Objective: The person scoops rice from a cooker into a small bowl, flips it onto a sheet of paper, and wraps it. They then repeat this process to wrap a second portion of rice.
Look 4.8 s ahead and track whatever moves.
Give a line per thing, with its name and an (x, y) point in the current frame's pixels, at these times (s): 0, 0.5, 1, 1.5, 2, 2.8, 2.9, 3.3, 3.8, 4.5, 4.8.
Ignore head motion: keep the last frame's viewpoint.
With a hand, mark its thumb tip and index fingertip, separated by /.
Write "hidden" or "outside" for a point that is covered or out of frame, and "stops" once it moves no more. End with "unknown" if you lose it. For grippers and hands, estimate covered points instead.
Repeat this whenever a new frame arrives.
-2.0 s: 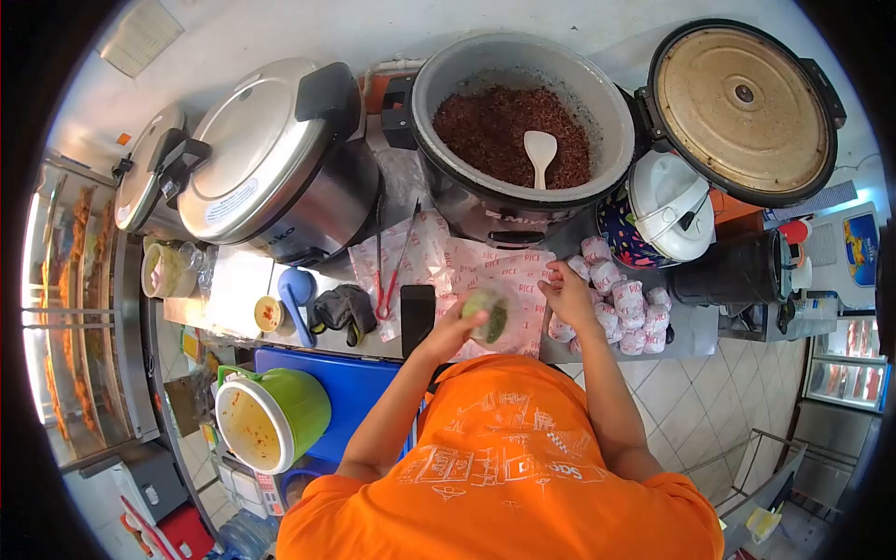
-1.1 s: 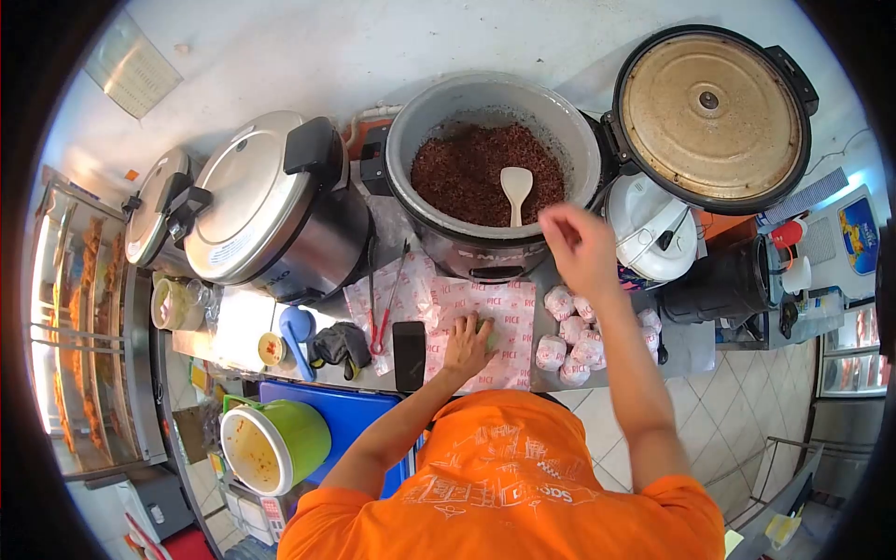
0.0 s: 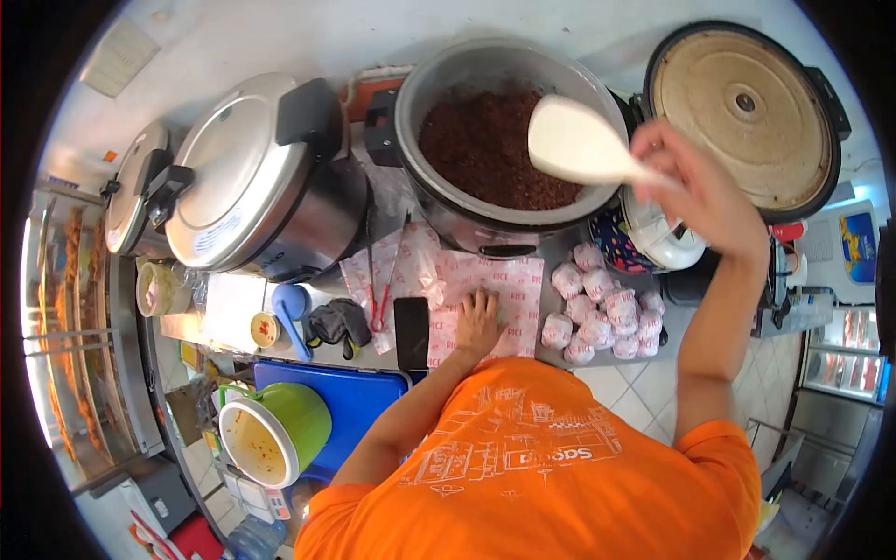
small green plastic-lined bowl: (483, 309) (487, 310) (489, 311) (490, 310) (466, 298) (440, 317) (443, 317) (443, 317) (444, 304) (467, 314) (514, 320)
white rice paddle: (588, 148) (535, 327) (520, 330) (517, 326) (480, 304) (507, 330) (503, 327) (482, 322) (467, 308) (488, 314) (541, 274)
round portion of red rice: hidden hidden hidden hidden (478, 312) (448, 319) (451, 318) (451, 318) (443, 302) (464, 315) (513, 320)
left hand: (505, 324)/(495, 294) (498, 326)/(493, 292) (500, 328)/(496, 292) (502, 322)/(494, 291) (466, 285)/(469, 278) (439, 306)/(440, 299) (443, 306)/(441, 300) (436, 303)/(443, 301) (416, 293)/(444, 281) (434, 292)/(472, 284) (479, 295)/(517, 294)
right hand: (635, 192)/(635, 171) (549, 341)/(553, 334) (533, 341)/(535, 336) (524, 334)/(526, 330) (497, 302)/(502, 292) (524, 342)/(528, 341) (519, 340)/(523, 339) (501, 335)/(501, 329) (500, 340)/(491, 318) (519, 329)/(519, 337) (544, 315)/(537, 313)

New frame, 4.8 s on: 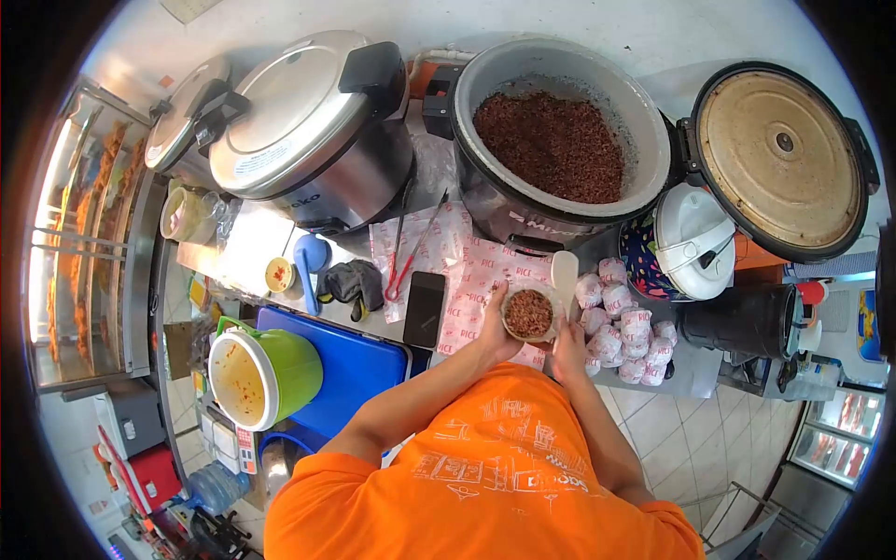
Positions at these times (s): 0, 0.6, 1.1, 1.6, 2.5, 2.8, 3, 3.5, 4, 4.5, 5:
small green plastic-lined bowl: (529, 314) (553, 328) (570, 325) (575, 326) (561, 325) (550, 322) (540, 316) (476, 287) (491, 299) (493, 300) (491, 241)
white rice paddle: (564, 276) (564, 278) (590, 278) (595, 279) (583, 280) (569, 274) (565, 271) (604, 287) (607, 284) (622, 280) (614, 159)
pink printed wrapping paper: (497, 294) (495, 299) (503, 295) (500, 288) (381, 237) stops
round portion of red rice: (528, 314) (557, 330) (575, 327) (580, 326) (566, 326) (556, 324) (546, 316) (482, 285) (489, 292) (495, 298) (500, 303)
left hand: (500, 281)/(538, 289) (525, 299)/(522, 287) (492, 313)/(497, 312) (512, 298)/(512, 289) (451, 256)/(439, 223) (553, 363)/(554, 295) (552, 356)/(537, 283) (470, 295)/(485, 266) (511, 321)/(513, 292) (511, 321)/(516, 292) (526, 267)/(504, 216)
right hand: (560, 315)/(553, 314) (579, 308)/(556, 299) (607, 312)/(579, 298) (613, 311)/(584, 296) (601, 313)/(571, 299) (579, 308)/(557, 297) (574, 306)/(551, 299) (608, 312)/(598, 324) (612, 312)/(601, 324) (610, 312)/(599, 325) (648, 215)/(649, 206)

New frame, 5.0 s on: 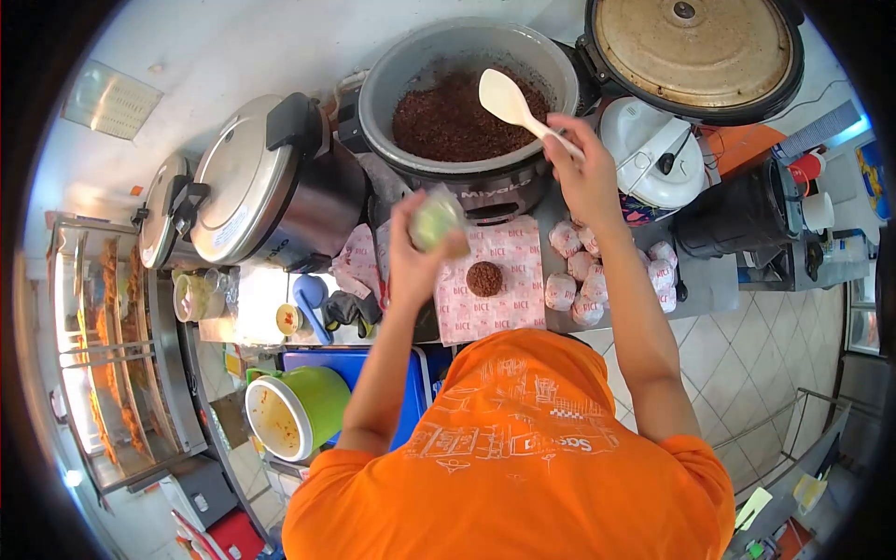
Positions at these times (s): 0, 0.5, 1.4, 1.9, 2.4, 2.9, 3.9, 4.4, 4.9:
small green plastic-lined bowl: (437, 224) (468, 135) stops
white rice paddle: (512, 105) (500, 136) stops
left hand: (457, 234)/(426, 198) (437, 172)/(413, 154) (447, 250)/(442, 233) (444, 241)/(441, 224) (439, 237)/(436, 241) (448, 243)/(441, 238) (443, 247)/(440, 240) (452, 256)/(459, 230) (456, 275)/(464, 262)
right hand: (549, 140)/(553, 132) (523, 254)/(524, 232) (520, 258)/(518, 255) (513, 249)/(514, 239) (521, 245)/(520, 232) (520, 243)/(525, 219) (539, 253)/(536, 246) (533, 248)/(530, 240) (526, 248)/(529, 225)

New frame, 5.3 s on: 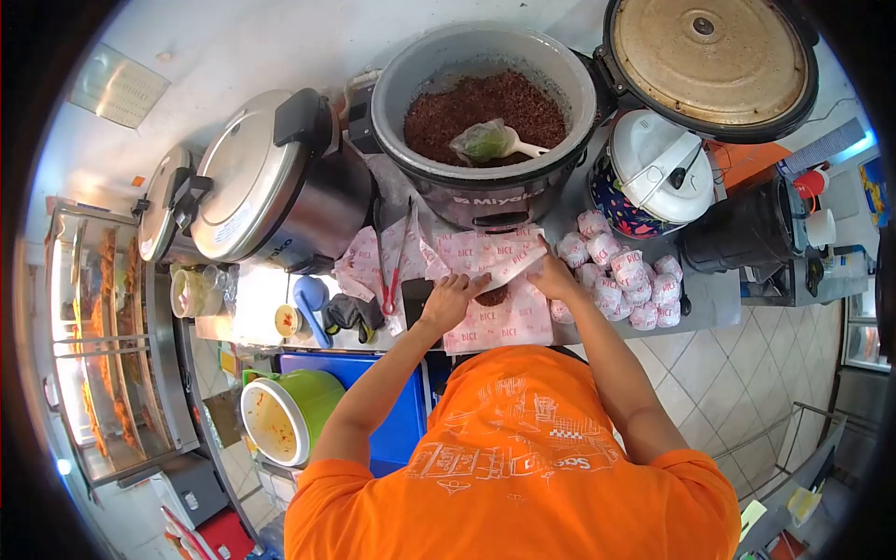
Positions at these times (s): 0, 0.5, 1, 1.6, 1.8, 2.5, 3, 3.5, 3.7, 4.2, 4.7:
pink printed wrapping paper: (497, 295) (500, 301) (496, 292) (487, 285) (488, 285) (490, 287) (489, 284) (484, 285) (497, 283) (536, 290) (563, 309)
left hand: (465, 297)/(488, 273) (488, 312)/(494, 286) (492, 307)/(490, 295) (465, 296)/(465, 293) (464, 291)/(460, 291) (470, 302)/(470, 297) (471, 291)/(469, 284) (458, 261)/(472, 266) (472, 255)/(483, 264) (527, 254)/(534, 276) (585, 269)/(598, 280)
right hand: (529, 275)/(546, 232) (532, 304)/(548, 257) (507, 297)/(500, 271) (513, 276)/(517, 277) (512, 275)/(517, 274) (518, 294)/(515, 291) (512, 280)/(507, 273) (503, 280)/(500, 277) (511, 273)/(508, 268) (558, 256)/(541, 269) (603, 289)/(586, 284)

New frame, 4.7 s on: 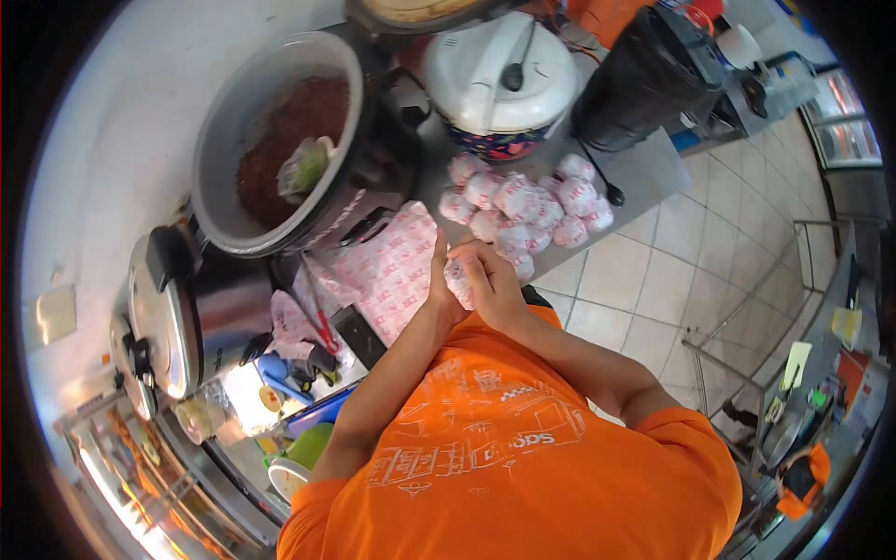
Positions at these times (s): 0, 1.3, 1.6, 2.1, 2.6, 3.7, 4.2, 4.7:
small green plastic-lined bowl: (304, 169) (314, 163) (260, 174) (202, 196) (217, 150) (304, 154) (268, 151) (259, 156)
white rice paddle: (326, 147) (326, 147) (326, 147) (326, 147) (328, 155) (368, 111) (281, 137) (268, 153)
round portion of red rice: hidden hidden hidden hidden hidden (293, 148) (254, 169) (235, 145)
left hand: (459, 233)/(483, 232) (296, 179)/(297, 169) (218, 186)/(223, 176) (155, 225)/(143, 213) (180, 142)/(185, 138) (266, 129)/(287, 134) (205, 143)/(242, 137) (204, 158)/(227, 145)
right hand: (472, 254)/(456, 256) (338, 152)/(335, 128) (244, 140)/(266, 121) (197, 175)/(183, 168) (347, 167)/(352, 154) (378, 123)/(369, 108) (262, 173)/(255, 153) (238, 174)/(228, 161)

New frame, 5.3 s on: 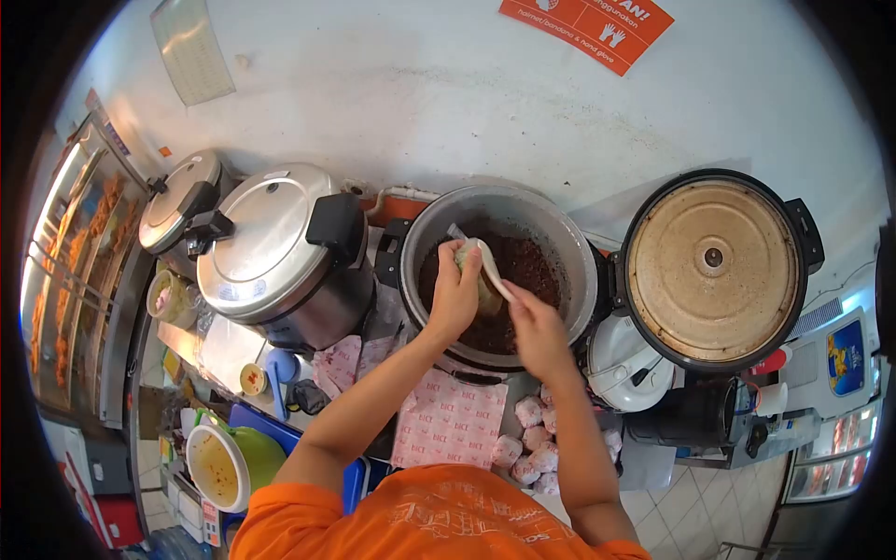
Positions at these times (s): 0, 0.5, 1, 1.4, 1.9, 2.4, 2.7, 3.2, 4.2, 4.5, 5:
small green plastic-lined bowl: (476, 277) (438, 257) (470, 429) (446, 419) (446, 422) (367, 367) stops
white rice paddle: (489, 270) (507, 279) (521, 307) stops
round portion of red rice: (465, 256) (434, 251) (463, 429) (457, 428) (451, 427) stops
left hand: (468, 247)/(461, 244) (397, 241)/(415, 238) (432, 422)/(436, 413) (423, 400)/(427, 381) (421, 402)/(426, 392) (425, 395)/(423, 386) (432, 394)/(428, 385) (428, 387)/(426, 375) (411, 403)/(415, 398) (409, 414)/(410, 406) (422, 428)/(447, 418)
right hand: (513, 302)/(506, 285) (522, 308)/(525, 293) (484, 411)/(455, 410) (426, 430)/(434, 412) (441, 443)/(435, 412) (358, 390)/(371, 347) (415, 395)/(423, 388) (492, 401)/(508, 389) (492, 415)/(498, 403) (465, 410)/(456, 397) (489, 419)/(493, 410)

